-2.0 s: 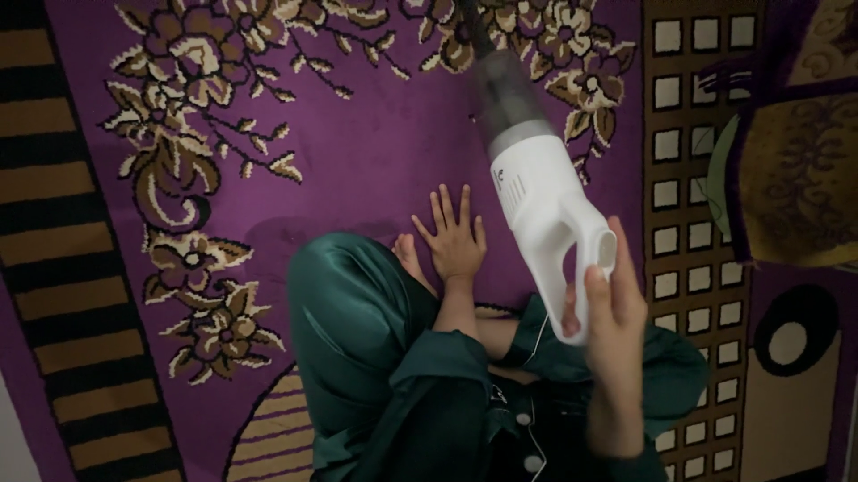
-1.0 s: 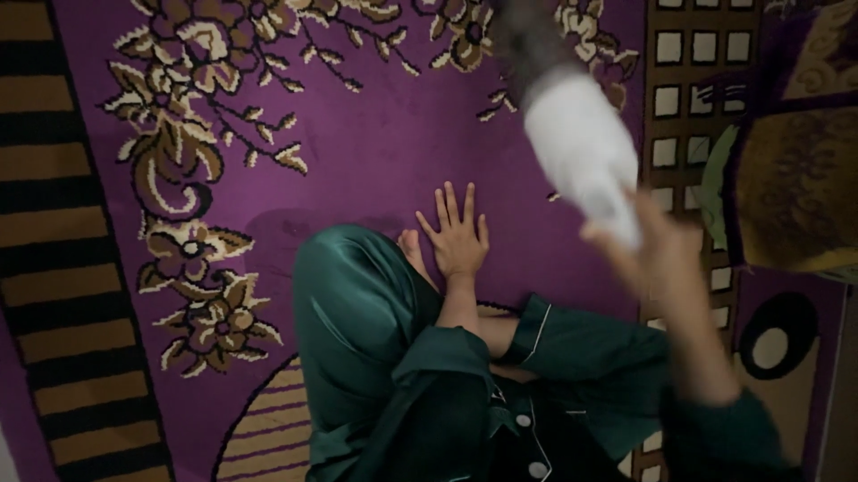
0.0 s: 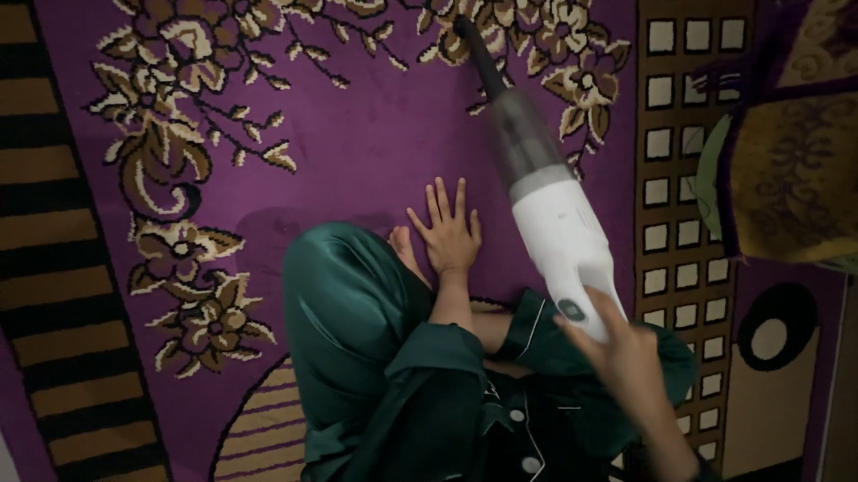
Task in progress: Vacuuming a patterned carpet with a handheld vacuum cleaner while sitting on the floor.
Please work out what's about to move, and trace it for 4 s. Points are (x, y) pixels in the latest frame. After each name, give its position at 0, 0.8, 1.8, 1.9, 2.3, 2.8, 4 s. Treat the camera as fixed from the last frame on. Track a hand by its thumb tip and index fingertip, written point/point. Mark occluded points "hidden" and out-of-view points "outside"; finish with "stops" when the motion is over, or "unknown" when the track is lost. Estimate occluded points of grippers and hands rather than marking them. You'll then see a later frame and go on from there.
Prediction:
white handheld vacuum cleaner: (551, 208) (544, 175) (493, 101) (496, 106) (505, 217) (495, 240) (523, 263)
left hand: (473, 211)/(460, 180) (471, 211)/(458, 180) (473, 212)/(459, 182) (474, 213)/(459, 183) (474, 214)/(455, 184) (416, 215)/(378, 196) (407, 263)/(335, 222)
right hand: (561, 322)/(580, 284) (556, 293)/(572, 257) (503, 209)/(523, 174) (511, 219)/(530, 184) (539, 325)/(557, 290) (565, 300)/(554, 285) (620, 308)/(605, 300)

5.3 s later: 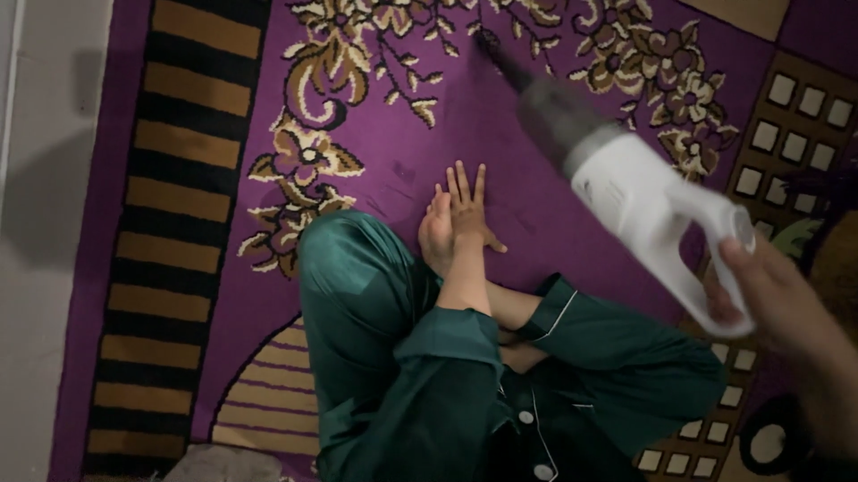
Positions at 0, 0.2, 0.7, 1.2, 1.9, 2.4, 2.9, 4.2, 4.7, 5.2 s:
white handheld vacuum cleaner: (614, 174) (574, 91) (653, 236) (518, 141) (522, 127) outside hidden (567, 220) (512, 263) (540, 302)
left hand: (500, 251)/(480, 165) (501, 249)/(478, 164) (497, 242)/(475, 166) (242, 211)/(207, 191) (262, 275)/(228, 264) (266, 280)/(229, 269) (265, 277)/(227, 264) (284, 317)/(238, 322) (465, 339)/(442, 330) (449, 353)/(427, 347)
right hand: (714, 242)/(701, 247) (673, 144)/(659, 169) (810, 291)/(793, 315) (621, 173)/(594, 192) (634, 138)/(597, 152) outside/(550, 35) unknown

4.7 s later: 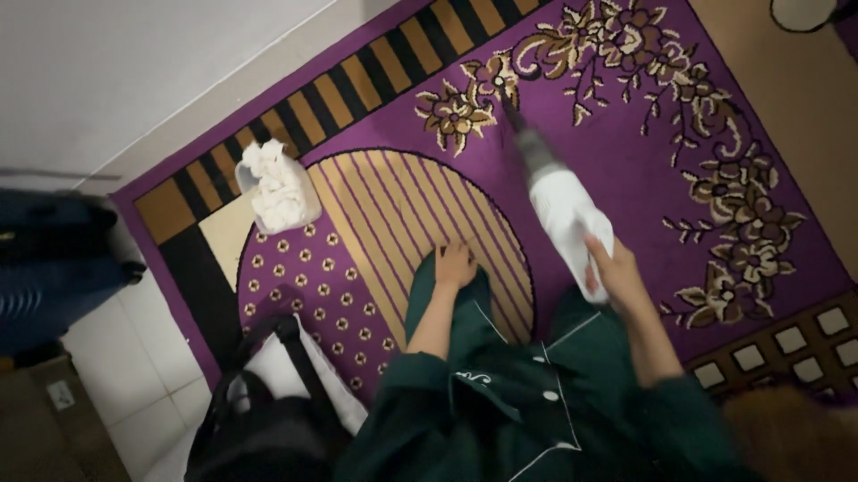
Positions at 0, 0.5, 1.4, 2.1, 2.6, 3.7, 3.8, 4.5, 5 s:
white handheld vacuum cleaner: (554, 191) (546, 230) (533, 185) (504, 189) (500, 171) (501, 231) (499, 224) (505, 220) (505, 218)
left hand: (472, 259)/(465, 245) (458, 252)/(450, 238) stops
right hand: (589, 242)/(586, 249) (579, 274)/(578, 277) (578, 216)/(577, 231) (537, 226)/(536, 232) (534, 207)/(532, 215) (560, 269)/(548, 286) (556, 265)/(544, 282) (559, 258)/(550, 269) (557, 256)/(554, 268)

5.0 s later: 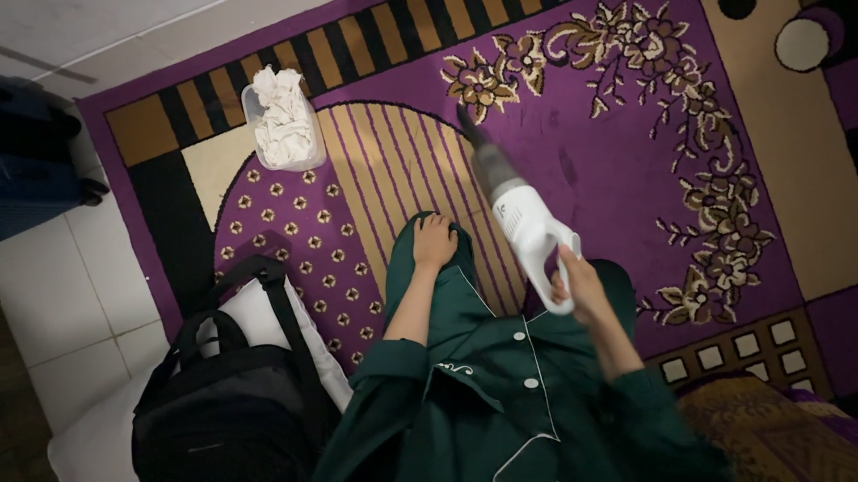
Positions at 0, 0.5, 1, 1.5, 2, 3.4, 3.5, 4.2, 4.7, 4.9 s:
white handheld vacuum cleaner: (516, 206) (495, 190) (502, 177) (505, 184) (509, 194) (384, 100) (399, 144) (388, 156) (379, 160) (389, 169)
left hand: (453, 231)/(449, 219) (454, 230)/(449, 217) (454, 229)/(449, 218) (454, 229)/(449, 218) (443, 218)/(440, 208) (389, 243)/(331, 222) (389, 244)/(332, 223) unknown
right hand: (565, 250)/(559, 262) (530, 238)/(528, 247) (543, 217)/(542, 227) (545, 221)/(546, 218) (555, 228)/(558, 242) (432, 123)/(435, 146) (437, 172)/(445, 189) (415, 193)/(428, 202) (404, 200)/(415, 198) (416, 212)/(423, 218)

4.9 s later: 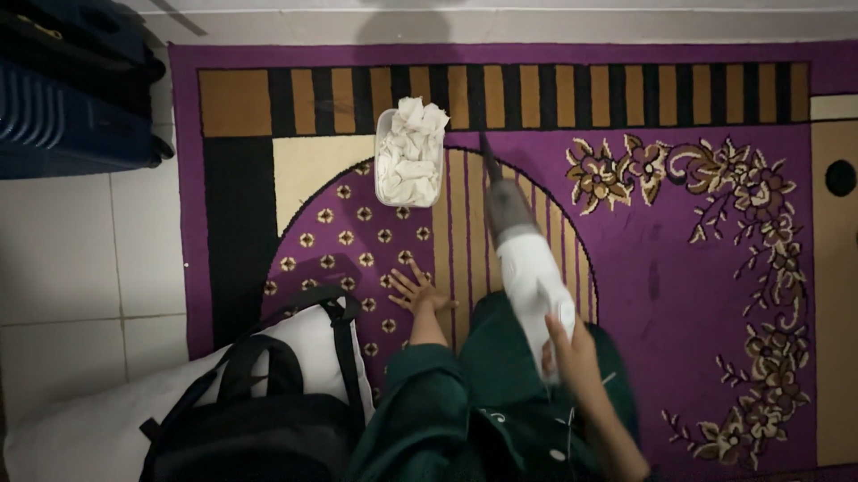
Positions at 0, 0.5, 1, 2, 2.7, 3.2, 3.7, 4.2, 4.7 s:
white handheld vacuum cleaner: (524, 254) (540, 246) (531, 213) (568, 249) (509, 229) (511, 249) (537, 270) (584, 194) (597, 190)
left hand: (459, 304)/(406, 262) (461, 302)/(406, 262) (457, 282)/(404, 261) (470, 242)/(402, 245) (422, 271)/(392, 250) (428, 273)/(414, 257) stops
right hand: (550, 315)/(546, 318) (584, 299)/(575, 304) (567, 271)/(561, 282) (598, 264)/(593, 266) (542, 277)/(538, 296) (542, 296)/(535, 308) (565, 322)/(555, 332) (608, 246)/(593, 260) (619, 238)/(605, 242)

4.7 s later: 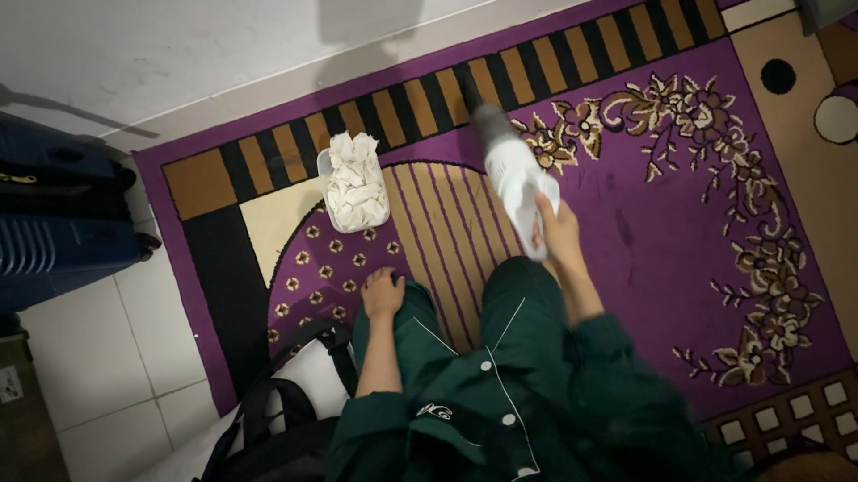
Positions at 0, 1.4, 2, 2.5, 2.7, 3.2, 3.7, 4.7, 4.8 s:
white handheld vacuum cleaner: (509, 161) (543, 185) (535, 205) (538, 190) (549, 224) (549, 214) (564, 221) stops
right hand: (540, 197)/(535, 204) (588, 221)/(581, 234) (566, 247)/(564, 254) (574, 230)/(571, 243) (584, 263)/(582, 275) (580, 257)/(579, 266) (603, 263)/(593, 272) (607, 254)/(593, 266) (613, 260)/(598, 272)

